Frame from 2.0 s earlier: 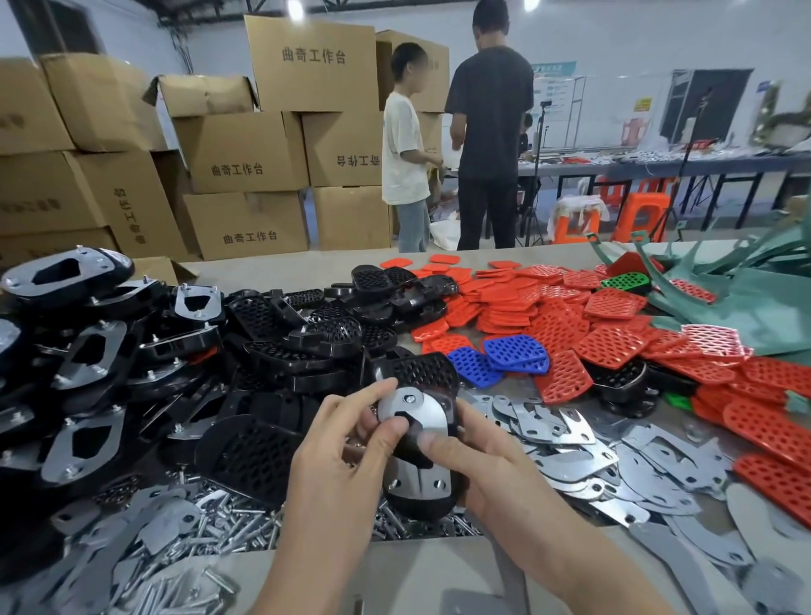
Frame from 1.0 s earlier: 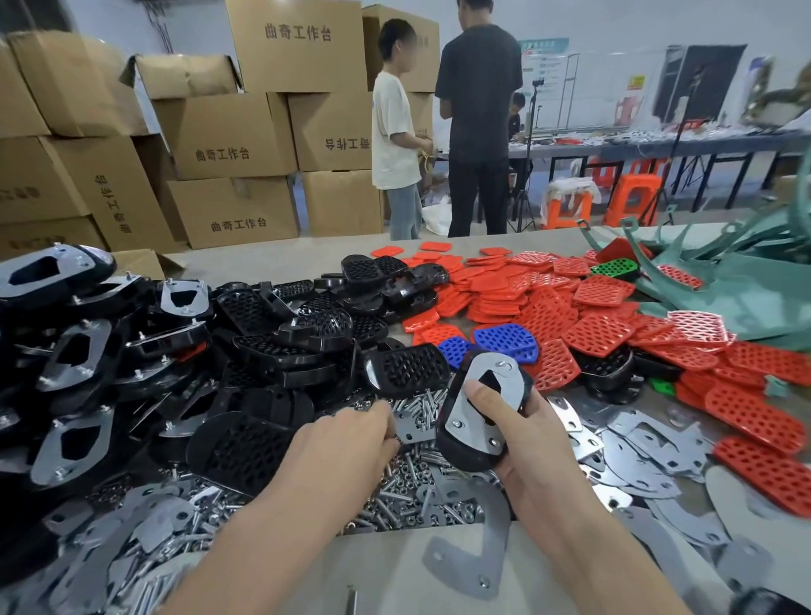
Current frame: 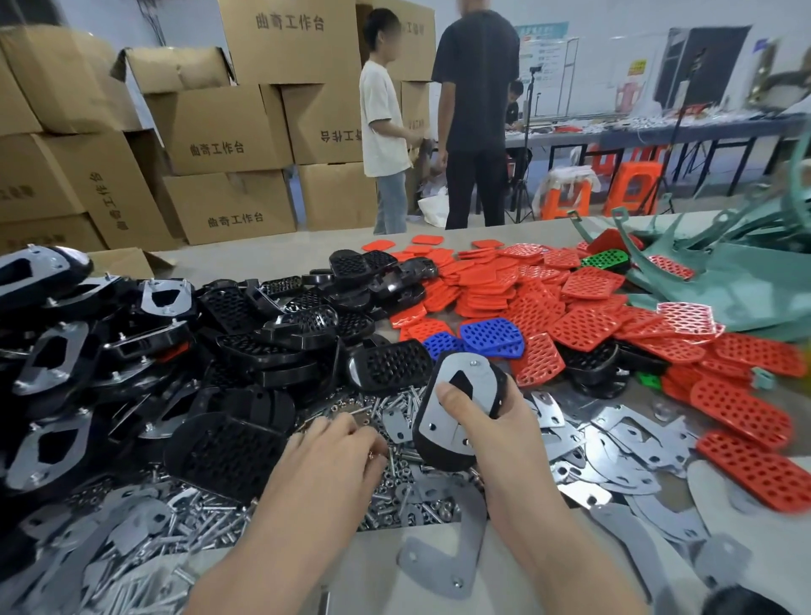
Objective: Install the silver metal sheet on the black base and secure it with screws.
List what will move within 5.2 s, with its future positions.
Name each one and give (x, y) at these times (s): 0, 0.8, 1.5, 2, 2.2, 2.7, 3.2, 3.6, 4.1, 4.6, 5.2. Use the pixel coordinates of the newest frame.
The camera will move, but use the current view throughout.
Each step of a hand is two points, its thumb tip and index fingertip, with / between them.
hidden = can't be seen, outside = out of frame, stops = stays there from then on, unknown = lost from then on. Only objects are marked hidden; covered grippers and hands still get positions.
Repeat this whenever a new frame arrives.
black base with silver metal plate: (459, 408) (439, 421) (422, 432) (414, 432) (419, 429) (415, 430) (465, 407) (459, 406) (458, 409) (447, 416) (408, 435)
left hand: (387, 442)/(390, 434) (383, 408)/(393, 400) (402, 392)/(401, 391) (400, 398)/(394, 370) (390, 394)/(418, 387) (404, 390)/(406, 378) (388, 450)/(398, 445) (402, 447)/(407, 433) (406, 449)/(397, 444) (381, 438)/(375, 449) (380, 402)/(382, 396)
right hand: (433, 390)/(449, 368) (413, 410)/(429, 390) (385, 424)/(398, 396) (376, 417)/(391, 400) (384, 424)/(395, 401) (381, 425)/(392, 402) (441, 385)/(458, 367) (438, 385)/(452, 370) (434, 390)/(449, 372) (419, 399)/(438, 388) (372, 435)/(386, 405)

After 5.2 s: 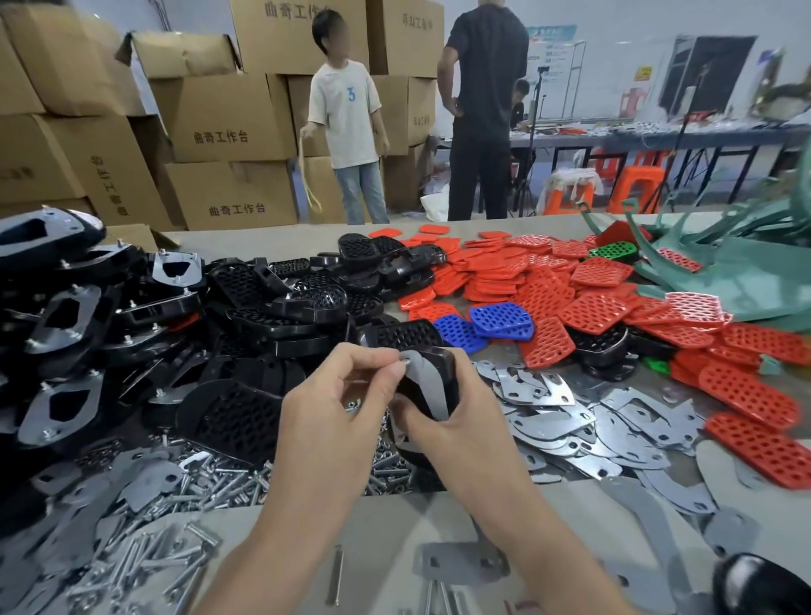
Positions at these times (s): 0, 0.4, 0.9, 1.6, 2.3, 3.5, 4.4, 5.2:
left hand: (399, 366)/(402, 359) (409, 366)/(403, 361) (406, 367)/(413, 351) (408, 375)/(425, 358) (394, 372)/(422, 349) (405, 362)/(405, 341) (400, 371)/(411, 352) (406, 365)/(399, 360)

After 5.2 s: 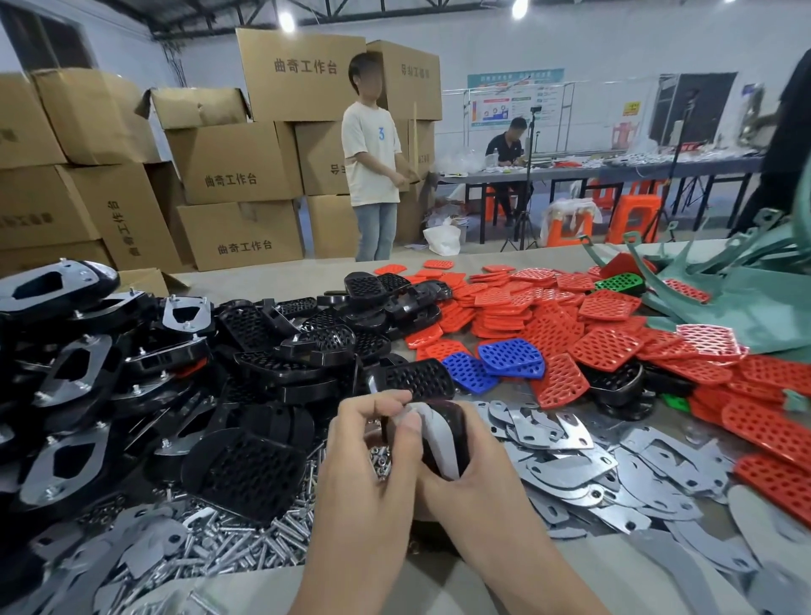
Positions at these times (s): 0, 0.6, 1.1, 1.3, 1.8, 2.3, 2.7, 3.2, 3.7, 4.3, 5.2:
black base with silver metal plate: (433, 453) (439, 437) (444, 437) (446, 435) (444, 440) (497, 429) (491, 414) (479, 411) (431, 429) (432, 427) (442, 434)
left hand: (417, 416)/(409, 409) (425, 422)/(429, 429) (422, 419)/(434, 444) (426, 433)/(428, 439) (421, 424)/(426, 444) (420, 466)/(427, 472) (438, 462)/(437, 456) (413, 457)/(420, 463) (396, 434)/(402, 428) (406, 432)/(402, 436) (423, 447)/(417, 448)
right hand: (391, 457)/(401, 415) (402, 445)/(439, 399) (407, 453)/(442, 404) (411, 449)/(444, 407) (412, 451)/(440, 412) (473, 405)/(501, 388) (478, 426)/(468, 398) (470, 417)/(454, 388) (429, 437)/(421, 396) (429, 438)/(421, 394) (425, 445)/(431, 403)

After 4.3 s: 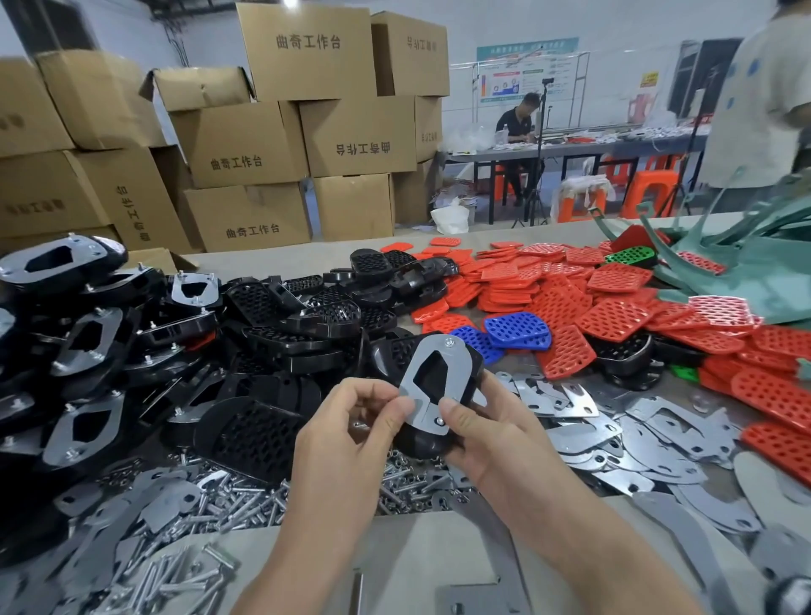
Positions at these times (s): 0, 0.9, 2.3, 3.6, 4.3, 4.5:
black base with silver metal plate: (436, 393) (446, 399) (451, 402) stops
left hand: (410, 398)/(406, 401) (427, 412)/(421, 412) (413, 402)/(440, 394) (420, 424)/(432, 385) (425, 426)/(438, 398) (432, 428)/(439, 385)
right hand: (434, 404)/(426, 362) (428, 409)/(435, 371) (435, 408)/(435, 377) (437, 406)/(437, 375) stops

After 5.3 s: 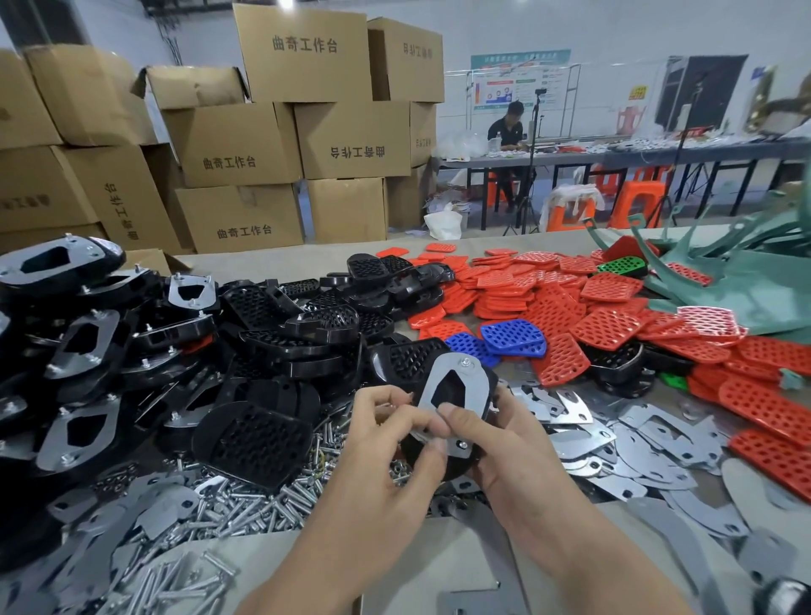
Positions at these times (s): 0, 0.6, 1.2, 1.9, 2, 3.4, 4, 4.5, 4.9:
black base with silver metal plate: (451, 412) (452, 413) (452, 413) (451, 414) (454, 411) (455, 392) (455, 390) (450, 389) (460, 388)
left hand: (443, 436)/(453, 433) (441, 426)/(444, 432) (439, 427)/(444, 421) (447, 436)/(452, 441) (441, 427)/(445, 415) (421, 419)/(420, 439) (426, 422)/(418, 434) (412, 405)/(422, 432) (426, 422)/(428, 422)
right hand: (439, 412)/(437, 385) (437, 413)/(438, 384) (439, 414)/(440, 388) (441, 415)/(439, 387) (442, 411)/(440, 387) (430, 411)/(457, 360) (430, 409)/(455, 359) (422, 409)/(448, 357) (431, 401)/(460, 356)

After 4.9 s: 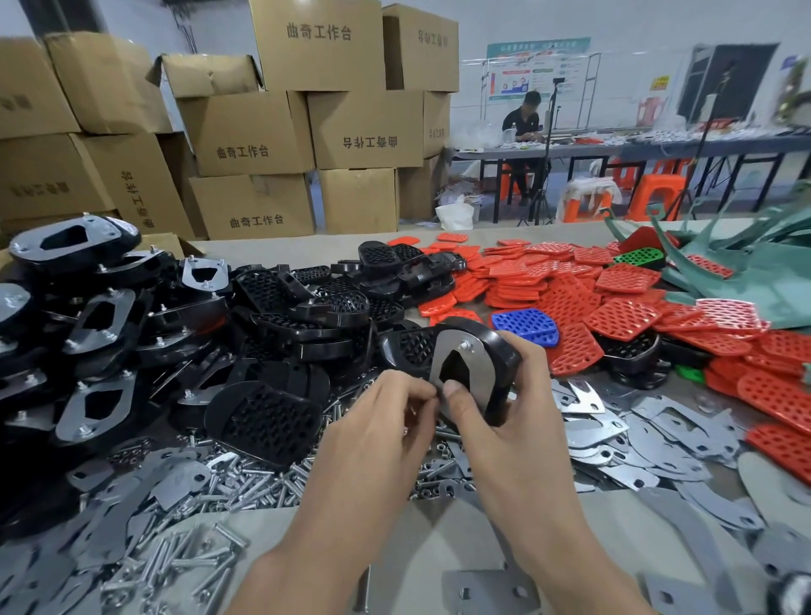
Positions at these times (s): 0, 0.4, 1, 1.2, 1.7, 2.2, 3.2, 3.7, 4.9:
black base with silver metal plate: (473, 370) (496, 374) (470, 361) (449, 362) (439, 367) (441, 369) (443, 371) (442, 367) (446, 362)
left hand: (438, 403)/(439, 404) (422, 416)/(431, 412) (416, 399)/(424, 406) (423, 396)/(434, 390) (431, 411)/(435, 403) (436, 407)/(450, 402) (430, 405)/(441, 400) (437, 402)/(430, 397) (438, 398)/(429, 399)
right hand: (443, 383)/(473, 337) (484, 387)/(489, 345) (477, 376)/(473, 340) (450, 390)/(452, 352) (435, 405)/(445, 368) (436, 399)/(451, 370) (441, 398)/(448, 370) (444, 395)/(449, 364) (443, 392)/(457, 361)

